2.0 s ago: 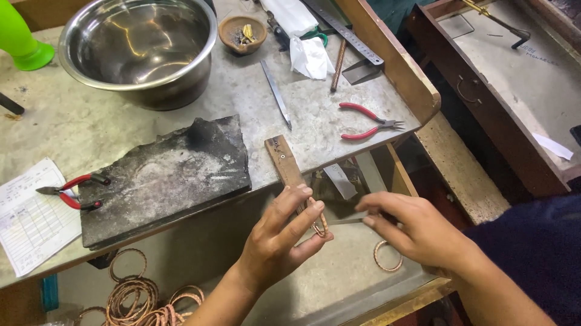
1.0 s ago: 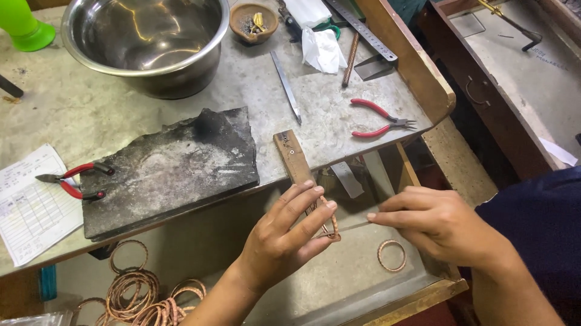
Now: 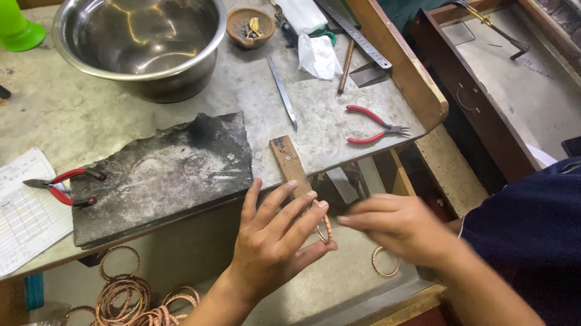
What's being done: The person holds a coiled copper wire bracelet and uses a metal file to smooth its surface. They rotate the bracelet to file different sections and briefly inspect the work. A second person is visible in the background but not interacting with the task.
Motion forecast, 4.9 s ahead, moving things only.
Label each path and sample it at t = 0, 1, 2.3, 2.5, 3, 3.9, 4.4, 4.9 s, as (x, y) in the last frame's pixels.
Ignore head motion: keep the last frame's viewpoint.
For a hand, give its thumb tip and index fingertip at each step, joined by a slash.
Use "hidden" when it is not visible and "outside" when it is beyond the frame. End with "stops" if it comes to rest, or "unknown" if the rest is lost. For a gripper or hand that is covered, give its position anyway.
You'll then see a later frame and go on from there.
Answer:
thin needle file: (338, 224) (339, 225) (327, 218) (332, 219) (348, 222) (330, 216) (330, 214) (340, 221)
left hand: (339, 238)/(323, 209) (342, 246)/(319, 202) (342, 245)/(319, 203) (339, 243)/(330, 210) (335, 235)/(319, 196) stops
right hand: (361, 227)/(345, 222) (363, 228)/(348, 223) (339, 217)/(327, 215) (345, 219)/(332, 216) (371, 224)/(355, 217) (348, 221)/(334, 213) (344, 216)/(333, 212) (356, 220)/(341, 214)

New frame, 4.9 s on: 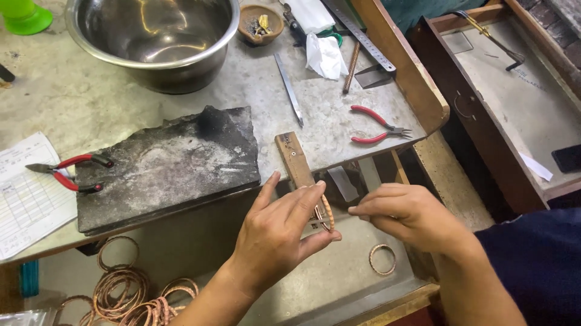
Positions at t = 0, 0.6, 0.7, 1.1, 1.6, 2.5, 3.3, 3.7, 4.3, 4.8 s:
thin needle file: (343, 216) (343, 220) (336, 214) (430, 226) (514, 221) (384, 226) hidden hidden hidden hidden
flat dark metal file: hidden hidden hidden hidden (500, 201) (385, 206) (376, 229) (421, 193) (403, 218) (350, 222)
left hand: (341, 236)/(322, 188) (342, 236)/(323, 188) (342, 237)/(323, 188) (341, 237)/(322, 188) (339, 238)/(322, 187) (339, 238)/(323, 188) (324, 223)/(331, 206) (340, 233)/(333, 203) (329, 221)/(332, 198) (331, 228)/(334, 204)
right hand: (359, 216)/(345, 210) (358, 221)/(344, 214) (349, 217)/(337, 210) (417, 231)/(412, 226) (497, 195)/(468, 188) (380, 232)/(370, 228) (391, 252)/(381, 242) (424, 216)/(427, 186) (406, 221)/(398, 226) (358, 217)/(358, 222)

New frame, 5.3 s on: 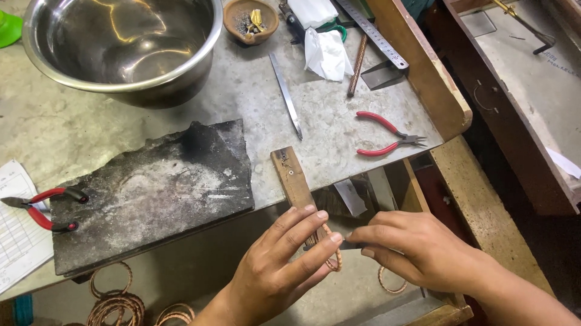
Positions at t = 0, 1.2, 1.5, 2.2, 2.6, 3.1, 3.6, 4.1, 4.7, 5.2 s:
flat dark metal file: (350, 245) (334, 237) (331, 236) (324, 235) (323, 239) (325, 238) (330, 245) (323, 234) (326, 231) (332, 245)
left hand: (336, 260)/(335, 240) (342, 265)/(328, 226) (342, 266)/(325, 223) (344, 267)/(322, 218) (347, 274)/(322, 217) stops
right hand: (364, 252)/(350, 239) (343, 239)/(333, 239) (340, 243)/(330, 236) (335, 238)/(324, 232) (344, 252)/(333, 243) (338, 243)/(329, 232) (350, 247)/(338, 240) (333, 246)/(325, 228) (341, 244)/(328, 230) (344, 244)/(335, 235)

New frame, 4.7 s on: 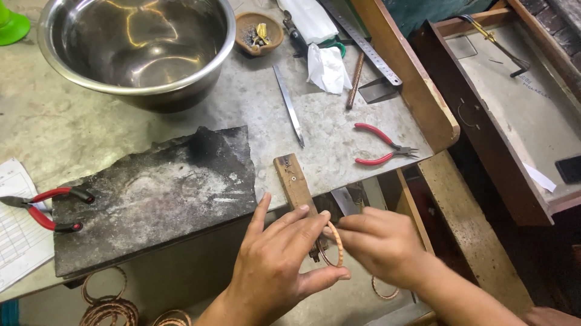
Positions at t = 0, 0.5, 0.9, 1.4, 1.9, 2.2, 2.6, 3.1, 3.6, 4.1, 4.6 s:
coiled copper bracelet: (333, 245) (333, 244) (332, 247) (330, 250) (331, 250) (336, 252) (331, 253) stops
flat dark metal file: (328, 235) (334, 250) (329, 234) (341, 240) (340, 243) (343, 239) (333, 237) (344, 240) (337, 240) (337, 233) (343, 245)
left hand: (352, 274)/(325, 218) (352, 276)/(323, 219) (351, 277)/(324, 219) (346, 278)/(328, 224) (349, 280)/(334, 239) (345, 278)/(337, 236) (342, 278)/(332, 234) (342, 278)/(333, 235) (343, 282)/(333, 237) (342, 279)/(333, 232) (342, 282)/(335, 238)
right hand: (342, 248)/(330, 235) (345, 248)/(337, 240) (339, 244)/(337, 235) (345, 248)/(337, 231) (345, 253)/(339, 247) (342, 243)/(343, 240) (338, 246)/(336, 243) (343, 247)/(348, 243) (342, 251)/(346, 253) (338, 239)/(341, 236) (344, 254)/(349, 253)

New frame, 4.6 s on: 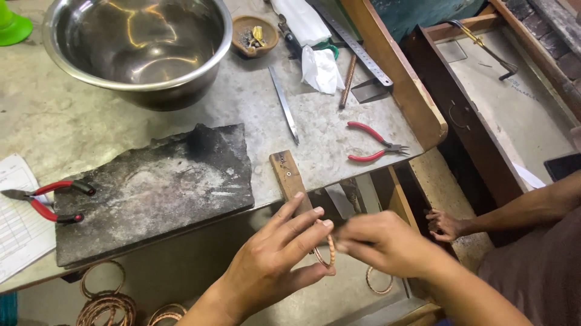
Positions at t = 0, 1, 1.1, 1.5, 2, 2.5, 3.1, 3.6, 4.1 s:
flat dark metal file: (337, 237) (343, 249) (334, 232) (331, 235) (342, 252) (326, 234) (337, 233) (342, 248) (344, 239)
left hand: (336, 271)/(329, 227) (336, 270)/(331, 233) (336, 270)/(331, 230) (335, 272)/(330, 231) (332, 268)/(331, 234) (332, 267)/(325, 233) (330, 262)/(330, 232) (335, 266)/(329, 236) (332, 258)/(328, 229)
right hand: (338, 245)/(343, 245) (347, 248)/(352, 248) (334, 234)/(341, 236) (331, 235)/(332, 232) (346, 251)/(352, 251) (330, 231)/(332, 226) (337, 236)/(339, 230) (353, 253)/(345, 243) (361, 247)/(350, 234)

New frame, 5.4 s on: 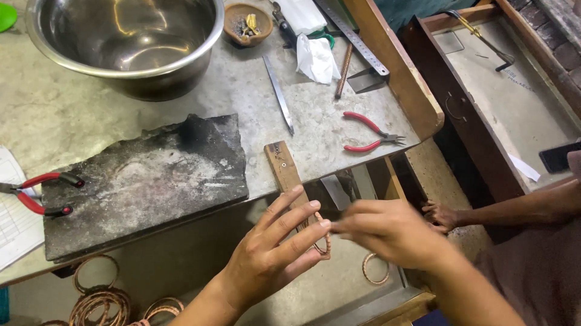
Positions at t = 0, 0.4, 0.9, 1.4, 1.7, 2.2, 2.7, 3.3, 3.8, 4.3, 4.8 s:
flat dark metal file: (335, 226) (325, 225) (337, 238) (324, 230) (321, 227) (333, 234) (319, 225) (316, 217) (329, 232) (345, 227) (343, 236)
left hand: (326, 253)/(324, 227) (328, 254)/(321, 224) (329, 256)/(321, 222) (329, 255)/(319, 215) (330, 255)/(318, 213) (332, 258)/(321, 212) (330, 254)/(317, 206) (332, 258)/(314, 206) (334, 259)/(319, 209) (323, 249)/(327, 223) (330, 256)/(324, 218)
right hand: (342, 236)/(335, 229) (332, 229)/(328, 225) (349, 238)/(336, 230) (331, 232)/(324, 224) (330, 228)/(323, 221) (341, 238)/(328, 228) (332, 231)/(323, 220) (329, 223)/(320, 213) (340, 230)/(331, 219) (364, 232)/(352, 221) (358, 240)/(345, 229)

